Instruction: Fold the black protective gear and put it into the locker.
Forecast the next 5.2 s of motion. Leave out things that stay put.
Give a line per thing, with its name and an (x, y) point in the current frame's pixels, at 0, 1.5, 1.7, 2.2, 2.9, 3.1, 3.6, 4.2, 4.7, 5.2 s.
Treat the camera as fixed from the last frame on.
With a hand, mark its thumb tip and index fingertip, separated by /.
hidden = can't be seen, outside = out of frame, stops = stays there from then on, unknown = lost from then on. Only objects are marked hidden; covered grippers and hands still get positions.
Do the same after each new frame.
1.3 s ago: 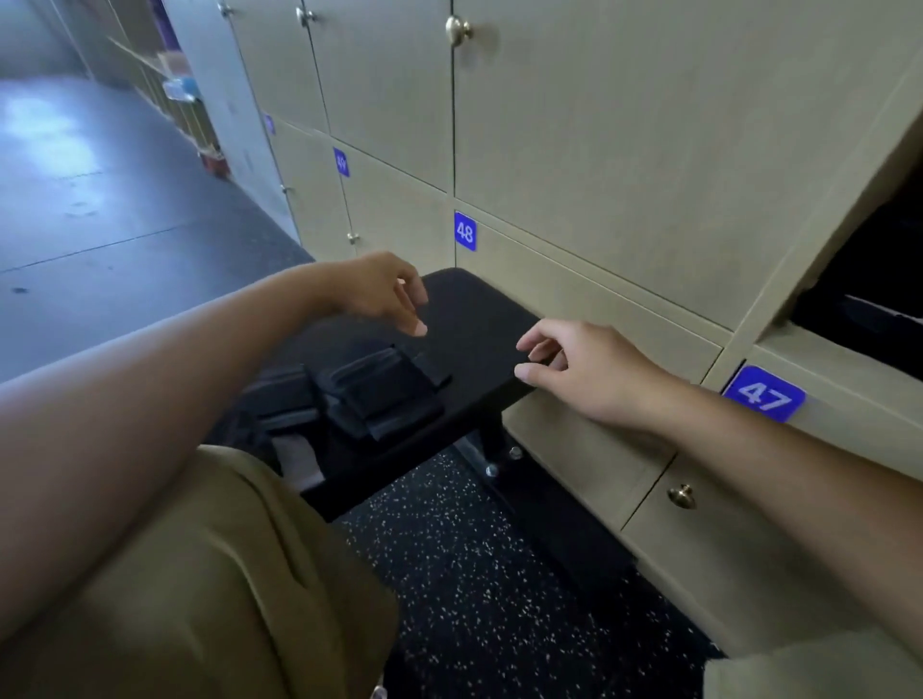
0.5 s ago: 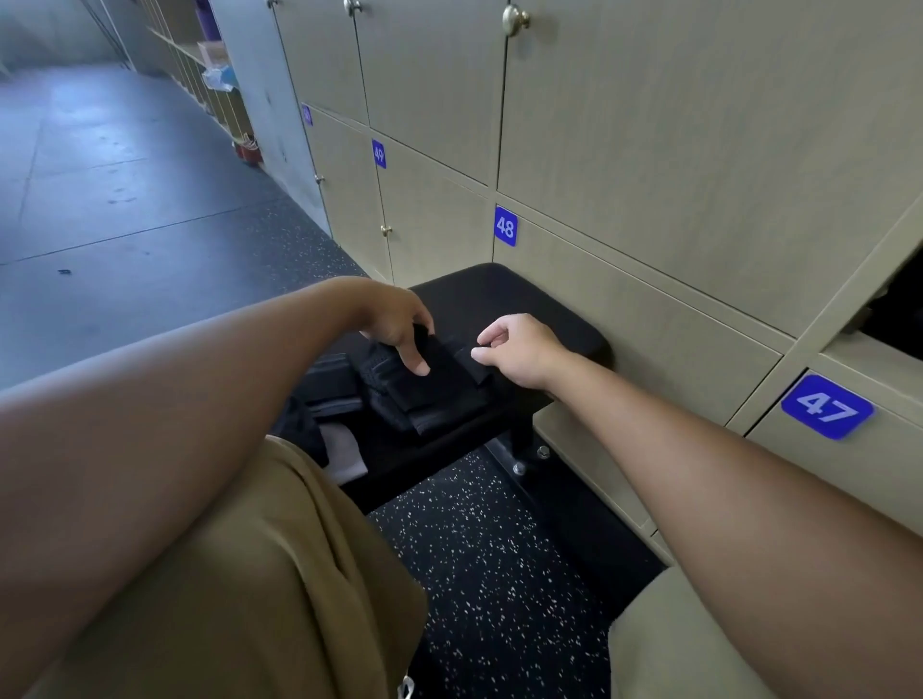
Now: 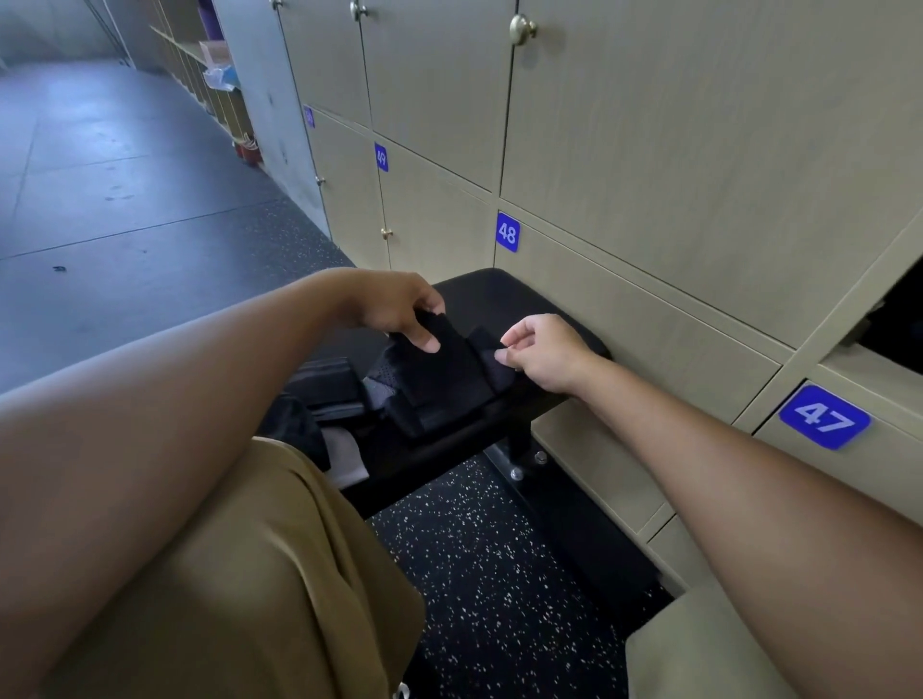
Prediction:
black folded wrist wrap: (440, 375) (740, 356) (806, 370) outside outside outside outside outside outside outside
black perforated strap: hidden (663, 446) (719, 469) (840, 478) (856, 478) (861, 455) (854, 404) (833, 455) (896, 510) (911, 448)
black perforated strap: hidden (627, 380) (663, 404) (758, 402) (781, 390) (783, 381) (767, 351) (771, 354) (835, 366) (905, 358)
left hand: (437, 350)/(435, 332) (714, 306)/(705, 302) (758, 318)/(742, 305) outside/(849, 279) (917, 308)/(896, 365) (902, 307)/(899, 347) (840, 284)/(837, 309) (887, 316)/(885, 304) outside outside
right hand: (495, 354)/(504, 347) (746, 306)/(733, 302) (816, 301)/(785, 311) outside outside outside outside outside outside outside

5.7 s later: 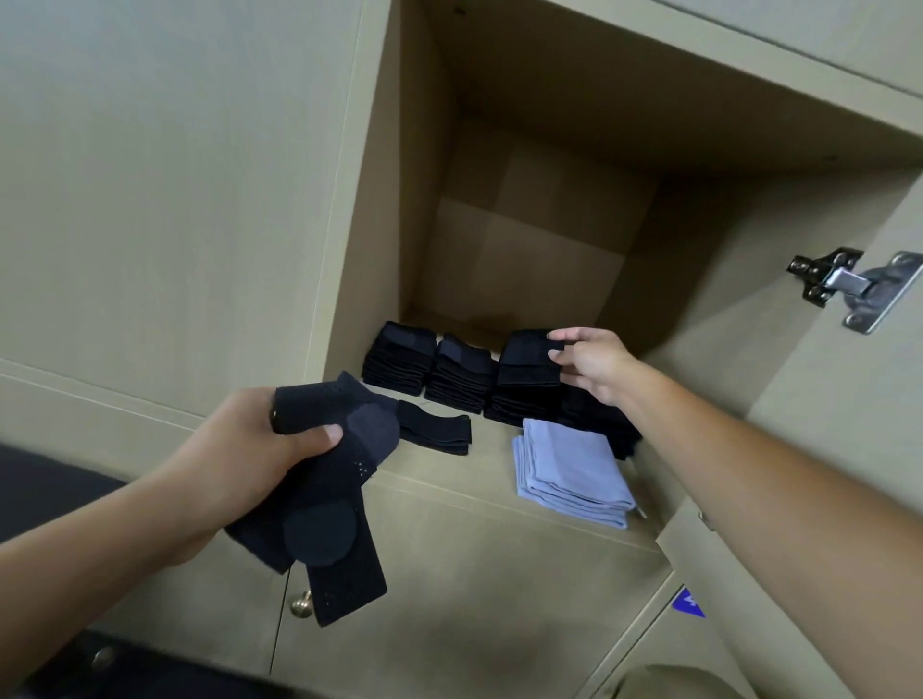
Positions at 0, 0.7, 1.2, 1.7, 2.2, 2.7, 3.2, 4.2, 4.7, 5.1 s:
black folded wrist wrap: (531, 357) (522, 368) (522, 377) stops
black perforated strap: (329, 536) (335, 534) (325, 533) (329, 507) (332, 468) (345, 452) (359, 457) (397, 406) (384, 408) (391, 422)
black perforated strap: (317, 461) (328, 468) (319, 461) (300, 442) (285, 461) (286, 466) (297, 448) (273, 488) (286, 478) (271, 446)
left hand: (338, 429)/(350, 425) (350, 434)/(360, 431) (341, 427)/(352, 422) (318, 404)/(330, 398) (331, 420)/(356, 424) (322, 449)/(334, 421) (324, 433)/(342, 421) (298, 456)/(311, 455) (306, 435)/(322, 436) (293, 405)/(312, 406)
right hand: (553, 360)/(546, 341) (539, 374)/(537, 362) (524, 369)/(532, 362) (391, 410)/(383, 426) (351, 473)/(338, 480) (374, 448)/(382, 425) (322, 474)/(359, 445) (405, 425)/(414, 394) (393, 405)/(398, 388) (293, 473)/(304, 493)

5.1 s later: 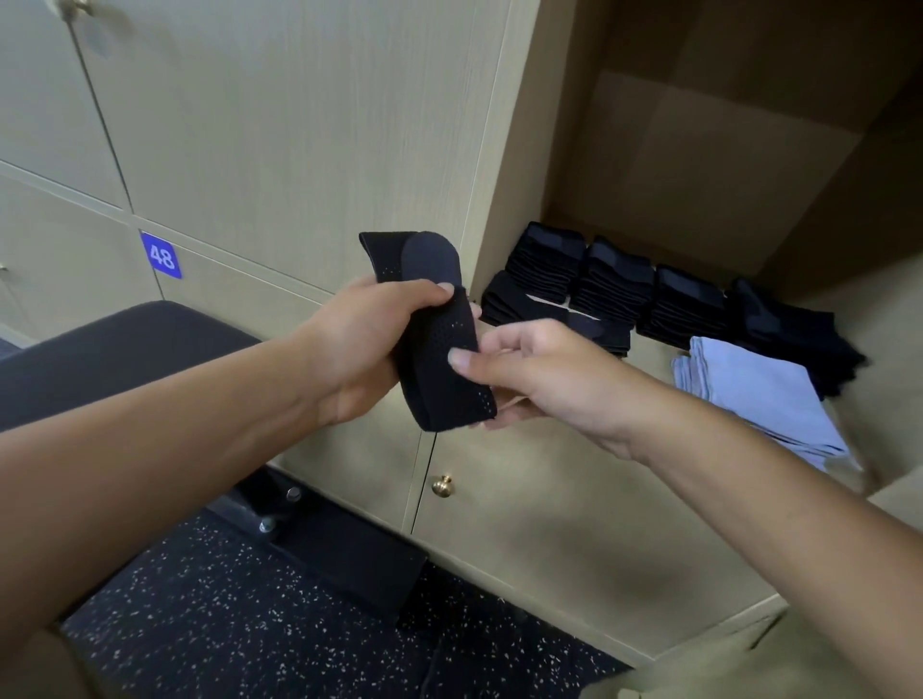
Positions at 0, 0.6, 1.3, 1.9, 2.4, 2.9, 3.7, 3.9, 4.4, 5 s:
black perforated strap: (430, 331) (425, 338) (452, 307) (477, 311) (508, 311) (578, 283) (544, 308) (540, 304) (568, 304) hidden
left hand: (450, 292)/(468, 296) (452, 266)/(466, 281) (424, 289)/(410, 299) (468, 318)/(460, 321) (485, 310)/(486, 310) (487, 403)/(470, 398) (459, 422)/(445, 414) (447, 419)/(437, 411) (384, 400)/(376, 395) (163, 434)/(155, 430)
right hand: (452, 359)/(459, 381) (454, 362)/(464, 356) (500, 339)/(511, 327) (476, 368)/(507, 337) (503, 366)/(534, 330) (569, 318)/(588, 300) (539, 339)/(552, 308) (540, 322)/(552, 293) (467, 368)/(480, 349) (231, 436)/(253, 412)

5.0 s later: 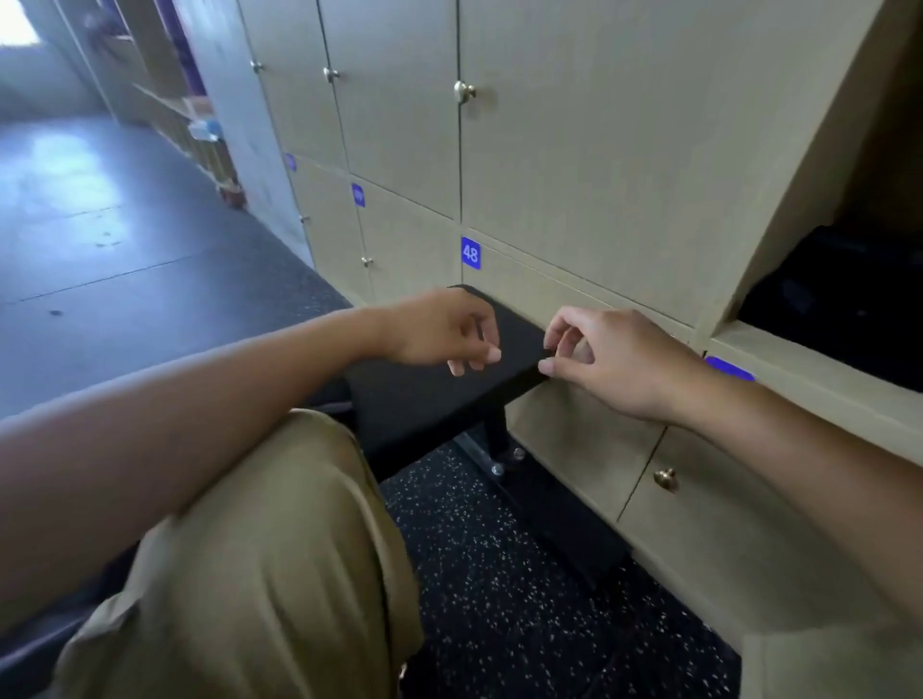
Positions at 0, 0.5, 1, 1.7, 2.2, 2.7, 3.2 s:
black folded wrist wrap: hidden (316, 392) (316, 392) (322, 383) (347, 350) (429, 301) (576, 250)
black folded wrist wrap: hidden hidden (232, 386) (205, 370) (162, 327) (235, 268) (471, 259)
large black support sleeve: hidden (193, 417) (106, 457) (82, 481) (54, 432) (131, 353) (394, 335)
left hand: (494, 355)/(487, 353) (273, 374)/(265, 366) (244, 410)/(232, 381) (171, 350)/(148, 389) (113, 279)/(85, 326) (197, 206)/(176, 252) (436, 195)/(400, 240)
right hand: (536, 362)/(550, 350) (405, 367)/(416, 358) (331, 387)/(333, 359) (318, 399)/(323, 368) (362, 345)/(373, 331) (445, 302)/(451, 286) (600, 259)/(600, 247)

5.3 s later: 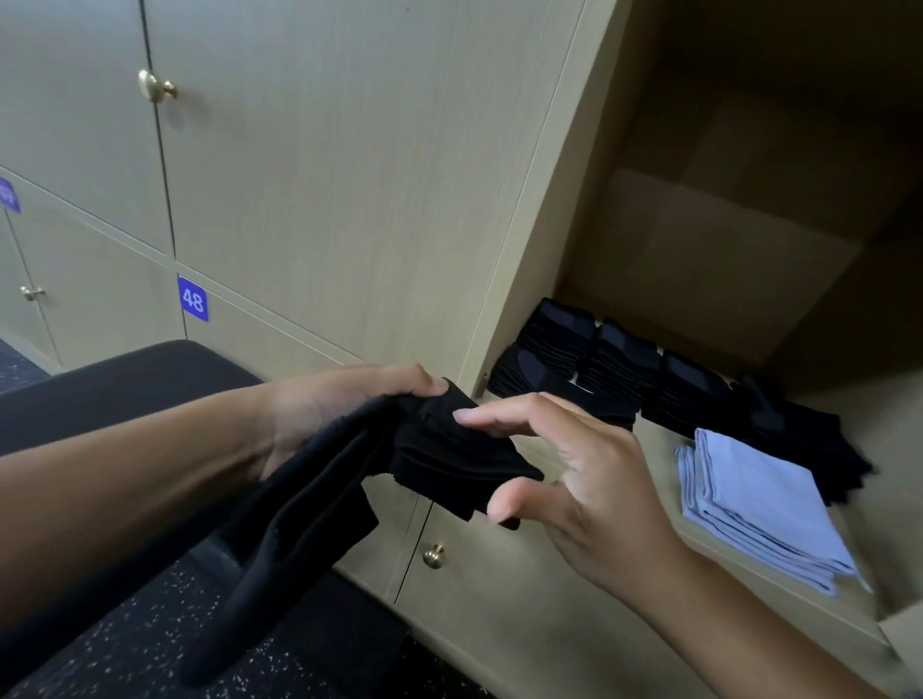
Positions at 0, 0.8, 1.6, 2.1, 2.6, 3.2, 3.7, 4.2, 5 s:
black folded wrist wrap: hidden (539, 422) (605, 314) (580, 305) (568, 314) stops
black folded wrist wrap: hidden (461, 456) (443, 428) (435, 430) (435, 435) (438, 435) (471, 462) (528, 383) (479, 444)
large black support sleeve: hidden (298, 529) (345, 511) (339, 517) (338, 522) (338, 518) (335, 546) (341, 525) (323, 533)

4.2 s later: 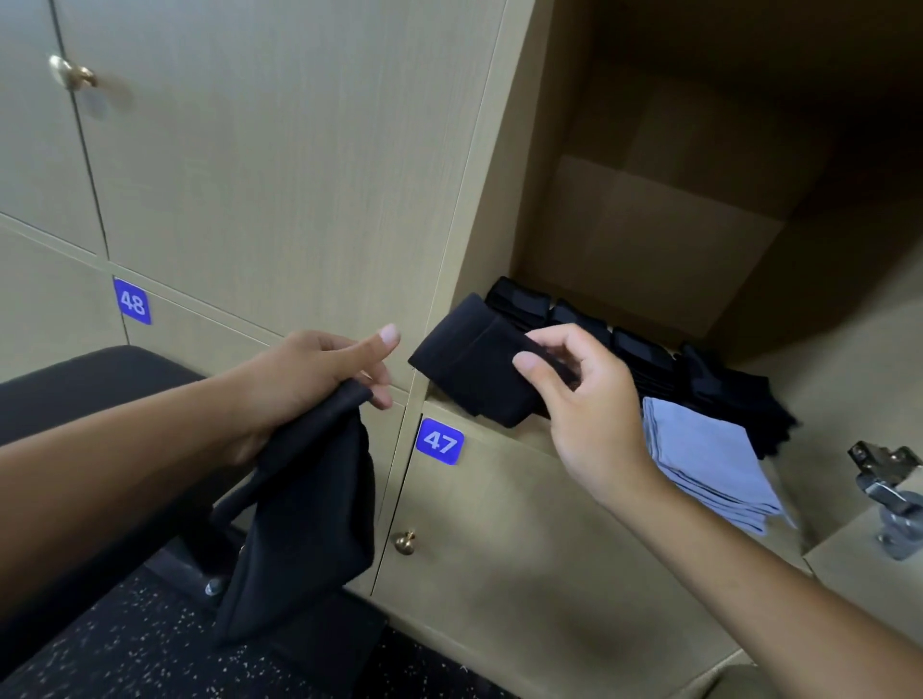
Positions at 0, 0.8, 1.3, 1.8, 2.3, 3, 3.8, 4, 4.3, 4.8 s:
black folded wrist wrap: (479, 360) (435, 420) (445, 441) (581, 344) (589, 309) (575, 320) stops
large black support sleeve: (303, 512) (285, 521) (306, 529) (333, 503) (346, 514) (351, 511) (385, 481) (412, 450) (476, 401) (486, 412)
left hand: (403, 323)/(394, 392) (402, 386)/(417, 371) (426, 385)/(428, 377) (402, 353)/(392, 369) (418, 361)/(409, 379) (413, 356)/(406, 376) (370, 312)/(368, 351) (388, 298)/(413, 350) (468, 378)/(487, 388) (475, 416)/(488, 370)
right hand: (521, 355)/(520, 349) (472, 394)/(471, 356) (471, 424)/(473, 406) (607, 348)/(587, 319) (614, 322)/(606, 299) (598, 318)/(594, 316) (370, 426)/(380, 425) (423, 407)/(422, 396) (500, 366)/(502, 340) (541, 369)/(519, 380)

